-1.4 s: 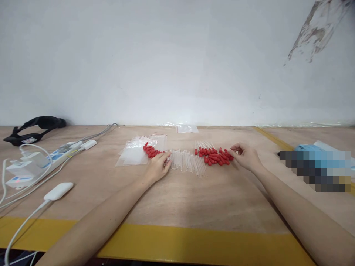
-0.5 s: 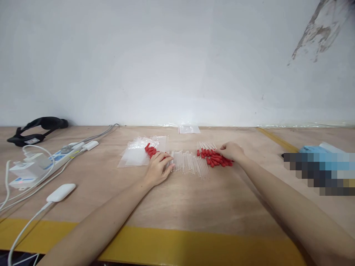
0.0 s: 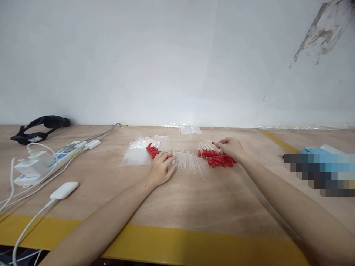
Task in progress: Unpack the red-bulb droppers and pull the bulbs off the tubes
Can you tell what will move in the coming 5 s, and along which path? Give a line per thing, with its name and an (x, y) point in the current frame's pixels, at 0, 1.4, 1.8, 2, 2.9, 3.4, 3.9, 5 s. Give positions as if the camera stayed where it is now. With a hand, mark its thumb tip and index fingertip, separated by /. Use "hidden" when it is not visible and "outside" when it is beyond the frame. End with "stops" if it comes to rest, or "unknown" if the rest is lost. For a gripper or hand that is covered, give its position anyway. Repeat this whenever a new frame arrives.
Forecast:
red rubber bulb: (214, 143) (198, 171) (229, 143) (230, 143) hidden hidden hidden hidden
clear dropper tube: (206, 140) (188, 170) (184, 153) (191, 154) hidden hidden hidden hidden
red rubber bulb: hidden hidden hidden hidden hidden (217, 150) (202, 152) (199, 176)
clear dropper tube: hidden hidden hidden hidden hidden (213, 146) (193, 153) (190, 175)
left hand: (176, 164)/(178, 158) (182, 170)/(183, 171) (179, 157)/(184, 154) (188, 158)/(191, 157) (185, 171)/(186, 169) (184, 172)/(186, 172) (184, 169)/(190, 160) (187, 175)/(188, 175)
right hand: (215, 144)/(218, 147) (201, 172)/(195, 170) (227, 144)/(225, 139) (228, 142)/(230, 138) (225, 147)/(227, 149) (218, 149)/(220, 150) (205, 157)/(205, 159) (200, 177)/(200, 176)

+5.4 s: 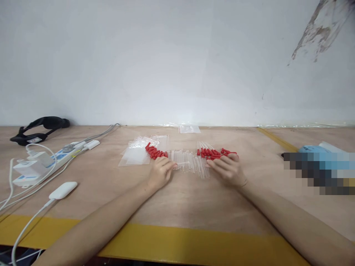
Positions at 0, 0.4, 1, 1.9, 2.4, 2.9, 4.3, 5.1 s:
red rubber bulb: (210, 163) (227, 145) (227, 151) hidden hidden hidden hidden hidden
clear dropper tube: (181, 164) (169, 155) (171, 158) hidden hidden hidden hidden hidden
red rubber bulb: hidden hidden hidden hidden (198, 169) (193, 176) (224, 149) hidden
clear dropper tube: hidden hidden hidden hidden (188, 167) (186, 174) (200, 163) hidden
left hand: (177, 165)/(178, 165) (167, 155)/(168, 155) (171, 157)/(171, 157) (169, 156)/(169, 154) (180, 167)/(184, 159) (186, 175)/(186, 175) (209, 179)/(206, 162) (217, 181)/(205, 150)
right hand: (210, 166)/(206, 163) (228, 148)/(226, 141) (226, 150)/(227, 150) unknown

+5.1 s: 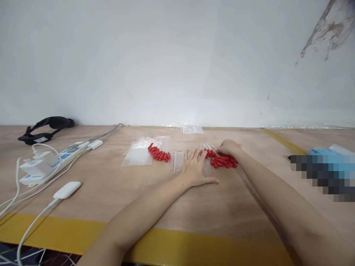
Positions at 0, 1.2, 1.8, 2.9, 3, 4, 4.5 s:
red rubber bulb: (219, 150) (196, 177) (214, 161) hidden hidden hidden hidden
clear dropper tube: (213, 146) (189, 176) (171, 153) hidden hidden hidden hidden
red rubber bulb: hidden hidden hidden (214, 152) (214, 152) (198, 169) (195, 175)
clear dropper tube: hidden hidden hidden hidden (211, 146) (190, 168) (189, 173)
left hand: (221, 184)/(209, 151) (188, 178)/(190, 175) (168, 157)/(171, 158) (185, 169)/(186, 164) (183, 168)/(184, 164) (184, 168)/(192, 164) (187, 173)/(188, 173)
right hand: (218, 151)/(221, 151) (196, 178)/(193, 176) (216, 163)/(212, 159) (216, 148)/(220, 151) (212, 149)/(218, 153) (200, 169)/(198, 165) (195, 175)/(195, 174)

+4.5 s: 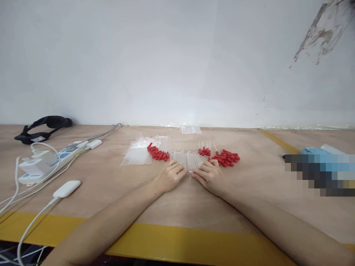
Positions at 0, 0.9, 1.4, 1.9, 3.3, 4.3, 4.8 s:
red rubber bulb: (194, 174) (225, 142) hidden hidden hidden hidden hidden
clear dropper tube: (187, 172) (179, 154) hidden hidden hidden hidden hidden
red rubber bulb: hidden hidden hidden (215, 150) (201, 174) hidden hidden
clear dropper tube: hidden hidden hidden (212, 145) (192, 173) (179, 159) hidden
left hand: (186, 172)/(186, 172) (178, 155)/(182, 154) (192, 167)/(191, 160) (186, 168)/(187, 163) (190, 174)/(189, 173) (176, 159)/(180, 160) (183, 166)/(182, 159)
right hand: (193, 174)/(193, 173) (224, 144)/(222, 143) (219, 150)/(224, 154) (212, 151)/(217, 152) (201, 176)/(199, 172) (217, 151)/(219, 151) (206, 148)/(211, 148)

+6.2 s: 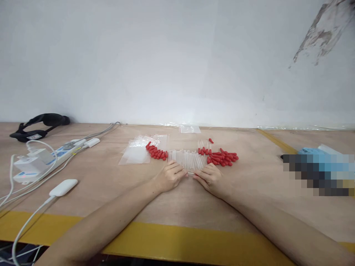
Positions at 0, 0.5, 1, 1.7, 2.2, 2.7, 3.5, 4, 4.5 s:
red rubber bulb: (211, 140) (211, 140) (211, 140) (211, 140) (211, 140) (213, 145) (228, 145) hidden hidden
red rubber bulb: (195, 175) (220, 147) hidden hidden hidden hidden hidden hidden hidden
clear dropper tube: (189, 174) (175, 152) hidden hidden hidden hidden hidden hidden hidden
red rubber bulb: hidden hidden hidden hidden (209, 149) (213, 146) (192, 173) (199, 172) (229, 134)
clear dropper tube: hidden hidden hidden hidden (206, 144) (210, 134) (186, 171) (187, 169) (177, 154)
left hand: (188, 175)/(187, 174) (172, 154)/(176, 151) (178, 159)/(182, 153) (182, 171)/(184, 160) (182, 171)/(184, 159) (182, 169)/(183, 157) (187, 173)/(188, 171) (181, 169)/(181, 169) (175, 154)/(180, 150)
right hand: (195, 177)/(194, 175) (220, 149)/(217, 147) (214, 148)/(218, 149) (210, 149)/(214, 149) (209, 148)/(211, 149) (211, 142)/(213, 146) (192, 174)/(192, 174) (201, 171)/(199, 170) (227, 137)/(226, 132)

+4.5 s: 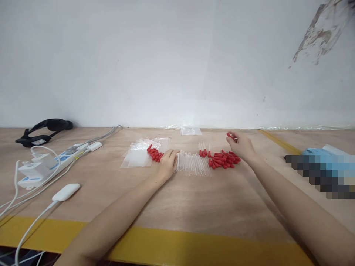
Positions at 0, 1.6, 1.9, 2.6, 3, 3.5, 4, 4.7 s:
red rubber bulb: hidden hidden hidden (198, 176) (196, 177) (211, 164) (235, 137) (228, 149)
clear dropper tube: hidden hidden hidden (190, 175) (189, 175) (180, 162) (177, 158) hidden
left hand: (176, 157)/(181, 153) (183, 164)/(183, 162) (182, 164)/(183, 157) (189, 176)/(188, 175) (189, 176)/(187, 176) (178, 165)/(179, 164) (174, 157)/(178, 156) (184, 163)/(184, 158)

